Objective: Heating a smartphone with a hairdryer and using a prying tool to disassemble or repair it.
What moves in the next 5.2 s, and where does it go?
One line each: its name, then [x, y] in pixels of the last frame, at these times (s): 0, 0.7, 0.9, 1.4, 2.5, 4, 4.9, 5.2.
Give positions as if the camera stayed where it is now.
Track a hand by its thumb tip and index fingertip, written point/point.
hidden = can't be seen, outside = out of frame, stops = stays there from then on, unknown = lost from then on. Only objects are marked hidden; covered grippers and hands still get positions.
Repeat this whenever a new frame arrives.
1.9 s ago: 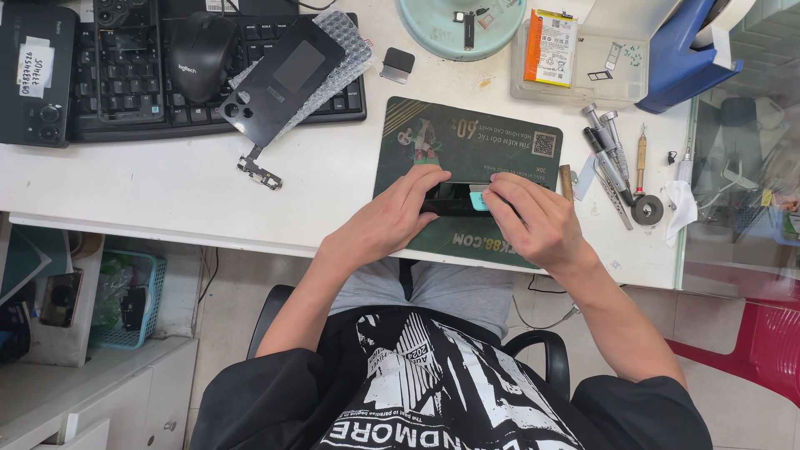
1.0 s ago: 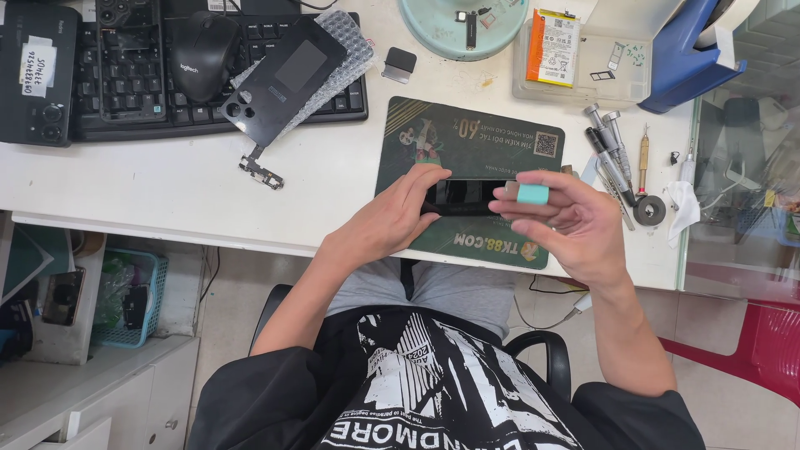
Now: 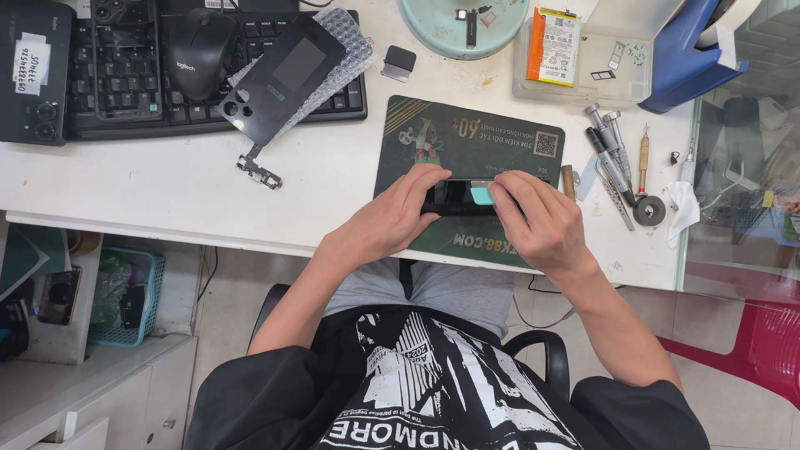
left hand: [435, 212]/[450, 172] [434, 211]/[447, 181] [434, 211]/[447, 180] [433, 213]/[448, 182] [435, 213]/[450, 185] stops
right hand: [499, 184]/[493, 186] [495, 177]/[495, 186] [492, 178]/[492, 184] [491, 180]/[493, 185] [483, 186]/[489, 192] [484, 197]/[484, 201] [468, 194]/[472, 199] [470, 199]/[473, 198]

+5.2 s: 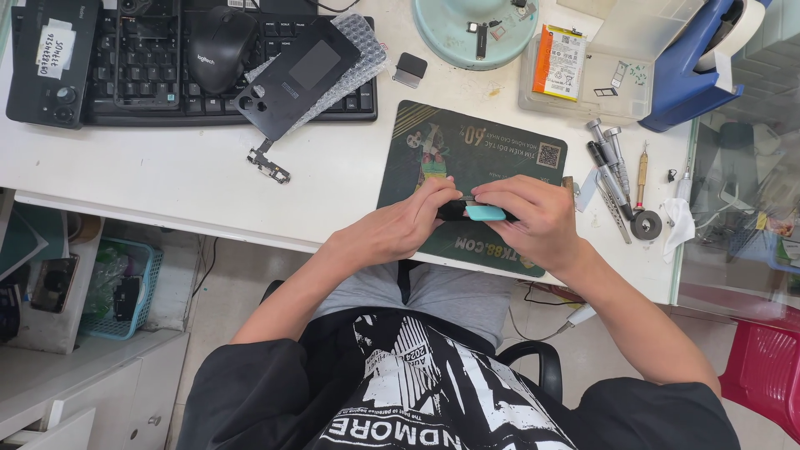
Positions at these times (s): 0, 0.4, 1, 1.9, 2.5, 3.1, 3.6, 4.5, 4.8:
black smartphone: [455, 210] [453, 209] [454, 210] [455, 210] [456, 210] [475, 200] [454, 192] [464, 197] [463, 198]
teal-handled pry blade: [484, 211] [475, 215] [480, 209] [482, 204] [502, 201] [561, 199] [535, 200] [502, 194] [499, 193]
left hand: [439, 216]/[456, 192] [438, 214]/[456, 193] [438, 213]/[455, 196] [441, 213]/[457, 194] [440, 214]/[456, 194] [457, 213]/[473, 172] [473, 218]/[479, 161] [461, 216]/[470, 172] [460, 217]/[471, 173]
right hand: [473, 202]/[476, 202] [483, 207]/[483, 207] [482, 203]/[482, 205] [481, 199]/[481, 205] [485, 201]/[492, 201] [534, 194]/[535, 173] [527, 189]/[532, 194] [514, 189]/[510, 194] [514, 188]/[508, 192]

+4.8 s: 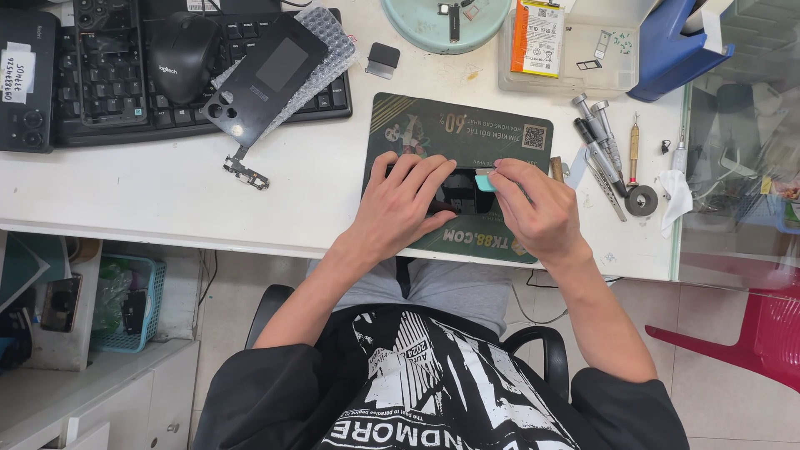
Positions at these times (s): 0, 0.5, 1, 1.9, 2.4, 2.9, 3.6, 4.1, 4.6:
black smartphone: [448, 190] [445, 193] [444, 193] [438, 197] [439, 199] stops
left hand: [448, 209]/[452, 163] [450, 207]/[454, 169] [454, 207]/[454, 171] [456, 208]/[455, 166] [453, 207]/[449, 188] [451, 208]/[452, 193] [448, 209]/[460, 197] stops
right hand: [499, 175]/[493, 180] [505, 176]/[495, 182] [501, 171]/[494, 183] [483, 179]/[480, 185] [476, 180]/[478, 186] [473, 185]/[478, 183] [474, 190]/[477, 187] [473, 194]/[476, 190] [473, 197]/[479, 187]

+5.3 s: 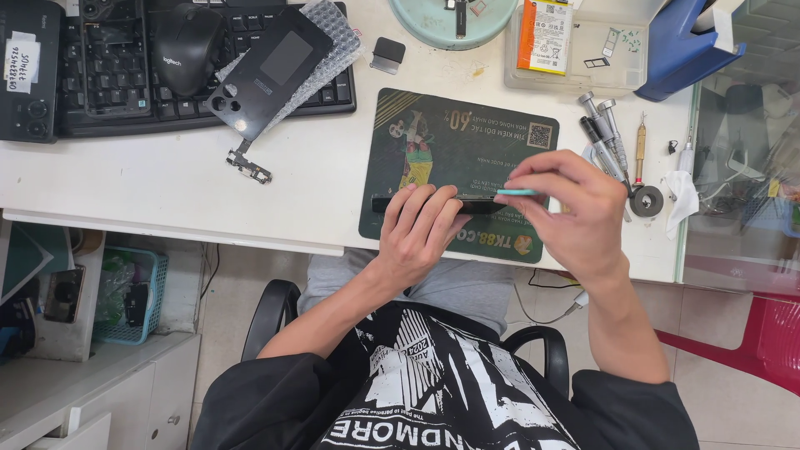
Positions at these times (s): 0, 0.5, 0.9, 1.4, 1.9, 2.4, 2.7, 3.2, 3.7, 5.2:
teal-handled pry blade: [516, 193] [503, 228] [486, 220] [482, 220] [480, 217] [487, 218] [488, 211] [491, 208] [490, 191] [615, 159]
right hand: [506, 187]/[509, 187] [515, 217]/[506, 225] [501, 203]/[494, 220] [499, 206]/[489, 221] [496, 201]/[491, 222] [494, 206]/[495, 220] [498, 201]/[495, 213] [493, 198]/[491, 208] [489, 199]/[488, 193] [608, 161]/[625, 151]

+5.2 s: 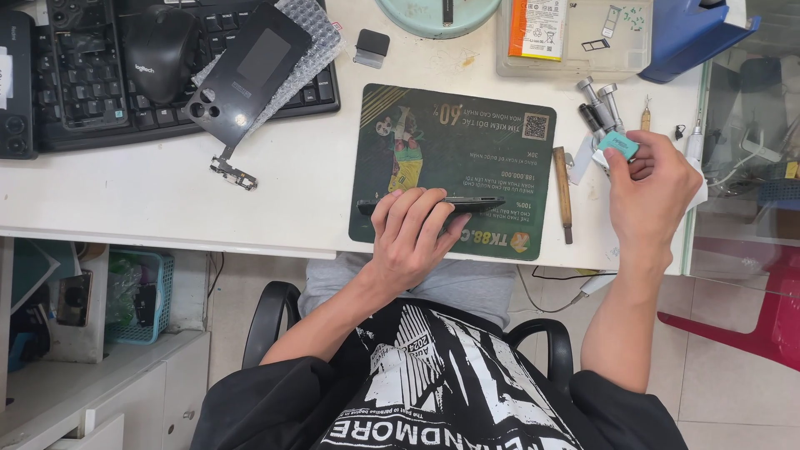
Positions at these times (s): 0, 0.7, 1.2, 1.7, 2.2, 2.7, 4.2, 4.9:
thin translucent plastic strip: [581, 160] [581, 160] [598, 194] [602, 252] [612, 260] [617, 243] [463, 204] [461, 206]
right hand: [608, 151]/[626, 139] [605, 213]/[589, 200] [598, 235]/[589, 217] [608, 265]/[600, 257] [618, 266]/[613, 267] [603, 247]/[645, 211] [481, 200]/[470, 212] [476, 208]/[470, 221]

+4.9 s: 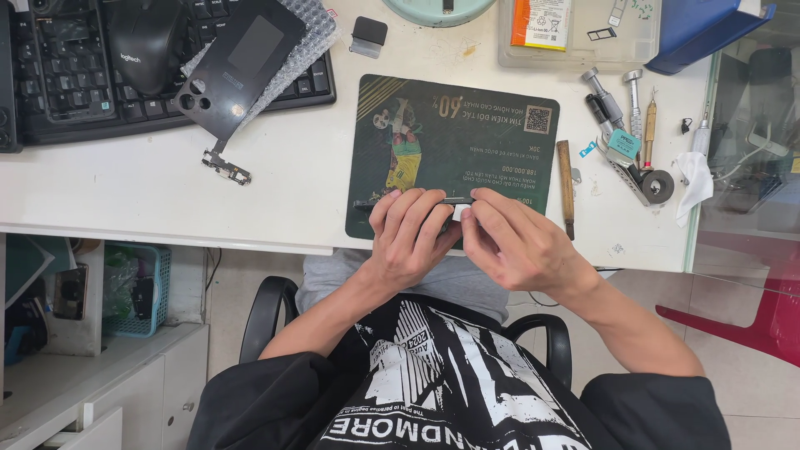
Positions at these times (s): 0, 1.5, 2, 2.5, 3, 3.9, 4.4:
thin translucent plastic strip: [460, 212] [456, 209] [455, 205] [453, 203] [448, 199] [476, 203] hidden
left hand: [456, 214]/[450, 207] [460, 211]/[447, 207] [460, 209]/[447, 203] [462, 208]/[445, 204] [462, 208]/[427, 215] [457, 214]/[433, 197] [339, 215]/[396, 159]
right hand: [475, 210]/[469, 222] [472, 201]/[479, 219] [469, 200]/[478, 219] [472, 203]/[477, 219] [462, 200]/[471, 215] [485, 200]/[477, 187] [480, 222]/[476, 205]

